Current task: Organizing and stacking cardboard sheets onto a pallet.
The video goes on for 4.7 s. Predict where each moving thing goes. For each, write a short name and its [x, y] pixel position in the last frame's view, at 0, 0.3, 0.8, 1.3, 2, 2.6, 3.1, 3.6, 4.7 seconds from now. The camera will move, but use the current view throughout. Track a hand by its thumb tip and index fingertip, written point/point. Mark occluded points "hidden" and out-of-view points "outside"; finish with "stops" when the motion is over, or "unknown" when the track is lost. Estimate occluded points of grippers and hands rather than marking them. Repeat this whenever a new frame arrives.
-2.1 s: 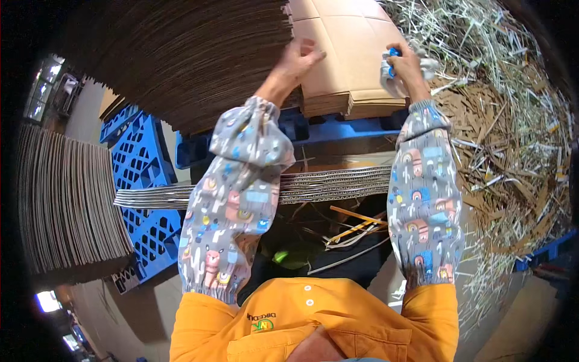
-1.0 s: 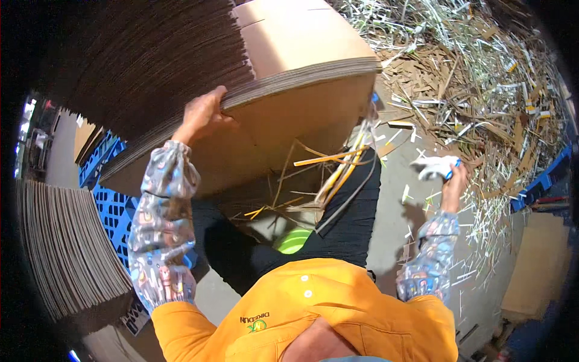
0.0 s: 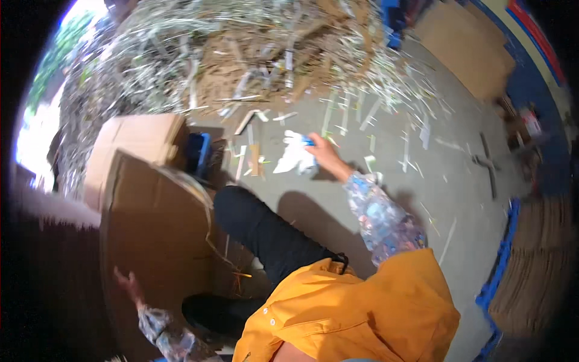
white gloves with blue cuffs: [296, 154] [310, 151] [214, 188] [213, 181] [217, 221] [314, 211] [413, 282] [331, 253] [468, 111]
left hand: [129, 271]/[115, 264] [161, 270]/[147, 263] [205, 314]/[196, 311] [199, 305]/[191, 304] [199, 300]/[192, 296] [206, 277]/[204, 271] [285, 113]/[287, 115] [259, 90]/[258, 88] [384, 45]/[381, 48]
right hand: [305, 148]/[305, 140] [310, 140]/[308, 132] [219, 199]/[215, 193] [223, 187]/[219, 180] [202, 209]/[205, 203] [330, 189]/[334, 187] [413, 257]/[418, 258] [354, 252]/[365, 244] [479, 104]/[480, 111]

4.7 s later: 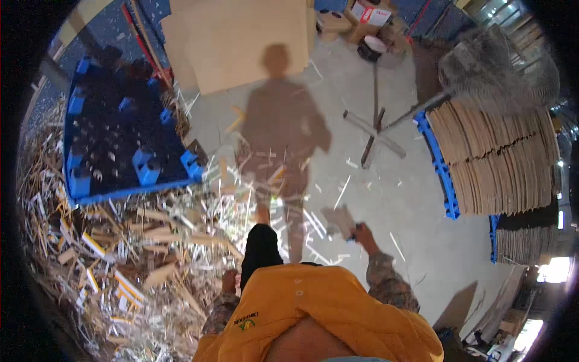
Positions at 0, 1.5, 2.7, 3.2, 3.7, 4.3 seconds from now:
white gloves with blue cuffs: [340, 222] [368, 93] [391, 8] [381, 8] stops
left hand: [235, 271]/[237, 272] [297, 33]/[297, 34] [365, 2]/[366, 4] [364, 1]/[366, 2] [363, 17]/[363, 19] [375, 46]/[373, 48]
right hand: [350, 231]/[354, 231] [370, 96]/[371, 99] [394, 12]/[395, 14] [380, 20]/[380, 23] [363, 41]/[362, 43] [321, 51]/[320, 53]

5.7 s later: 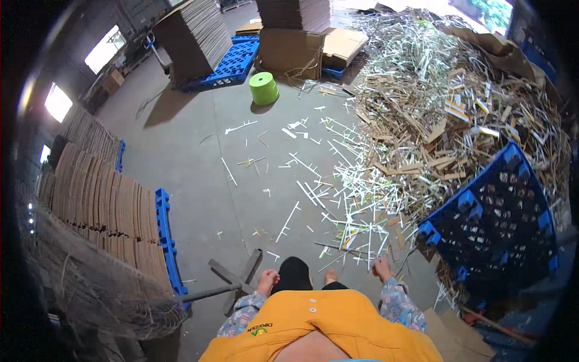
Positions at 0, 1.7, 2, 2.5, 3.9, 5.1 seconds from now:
left hand: [275, 271]/[276, 272] [248, 117]/[249, 118] [240, 78]/[240, 80] [247, 67]/[247, 69] [272, 44]/[274, 39] [312, 49]/[315, 43]
right hand: [374, 261]/[375, 264] outside outside [308, 40]/[314, 38] [308, 49]/[312, 42] [323, 57]/[324, 61]

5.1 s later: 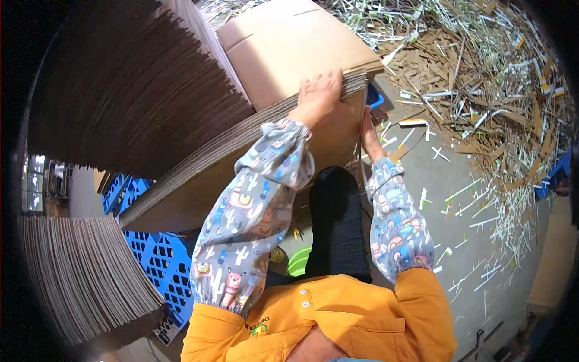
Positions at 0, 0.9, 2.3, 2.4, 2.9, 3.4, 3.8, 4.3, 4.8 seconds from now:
bundle of cardboard sheets: [244, 149] [260, 137] [246, 146] [245, 147] [240, 151] [234, 159] [238, 164] [227, 169] [220, 180]
bunch of thin cardboard trim strips: [365, 158] [357, 164] [388, 140] [385, 149] [367, 162] stops
bunch of long cardboard edge strips: hidden hidden hidden hidden hidden [347, 91] [355, 115] [341, 116] [335, 178]
left hand: [336, 109]/[321, 84] [342, 101]/[336, 71] [344, 99]/[340, 76] [344, 99]/[342, 78] [329, 87]/[337, 72] [342, 104]/[333, 80] [343, 107]/[344, 98] [313, 123]/[304, 100] [307, 154]/[304, 138]
right hand: [361, 106]/[345, 106] [346, 134]/[351, 126] [363, 99]/[359, 92] [364, 105]/[361, 100] [378, 125]/[391, 91] [357, 103]/[354, 75] [370, 118]/[365, 108] [361, 138]/[367, 124] [357, 208]/[364, 193]

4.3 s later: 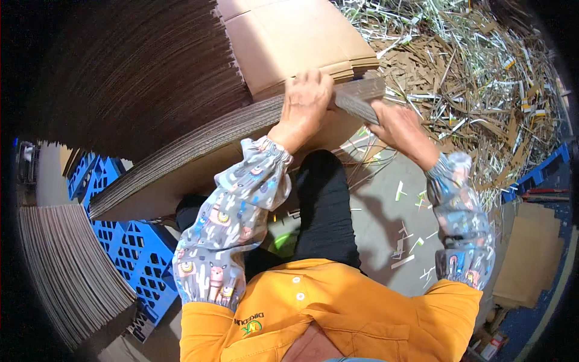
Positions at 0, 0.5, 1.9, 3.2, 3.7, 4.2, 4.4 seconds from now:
bundle of cardboard sheets: [231, 147] [221, 158] [180, 170] [175, 174] [167, 181] [163, 187] [159, 187]
bunch of long cardboard edge strips: [356, 107] [350, 167] hidden hidden [240, 110] [212, 172] [222, 166]
left hand: [326, 109]/[324, 85] [320, 139]/[322, 123] [232, 145]/[206, 125] [213, 98]/[212, 94] [191, 108]/[190, 110] [189, 121]/[182, 119] [181, 131]/[178, 131]
right hand: [372, 131]/[380, 119] [369, 197]/[377, 183] [280, 109]/[281, 70] [308, 74]/[299, 65] [280, 125]/[265, 99] [259, 207]/[244, 177] [261, 206]/[250, 177]

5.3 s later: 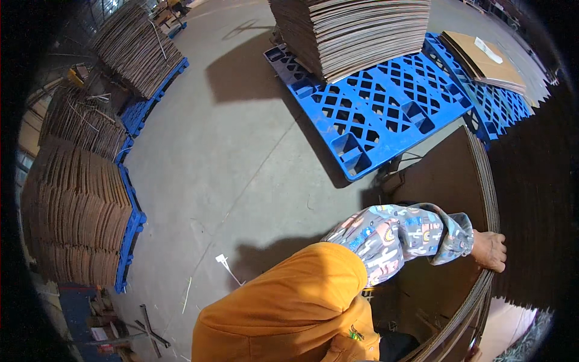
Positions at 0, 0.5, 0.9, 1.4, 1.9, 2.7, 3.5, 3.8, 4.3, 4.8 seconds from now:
bundle of cardboard sheets: [457, 213] [454, 209] [449, 251] [456, 282] [456, 290] [452, 301] [448, 303] [451, 302] [458, 306] [457, 302]
bunch of long cardboard edge strips: [457, 321] [452, 322] [429, 326] [421, 331] [424, 331] [414, 326] [412, 313] [414, 328] [434, 357] [439, 361]
left hand: [485, 271]/[494, 266] [485, 270]/[491, 266] [484, 248]/[492, 251] [477, 263]/[488, 261] [474, 256]/[487, 261] [466, 265]/[480, 265] [441, 183]/[464, 172] [449, 211]/[472, 199] [463, 276]/[490, 268] [470, 310]/[484, 309]
right hand: [459, 353]/[467, 344] [435, 350]/[435, 347] [467, 341]/[470, 338] [468, 333]/[472, 333] [464, 333]/[466, 335] [425, 337]/[422, 332] outside outside outside [442, 351]/[453, 354]

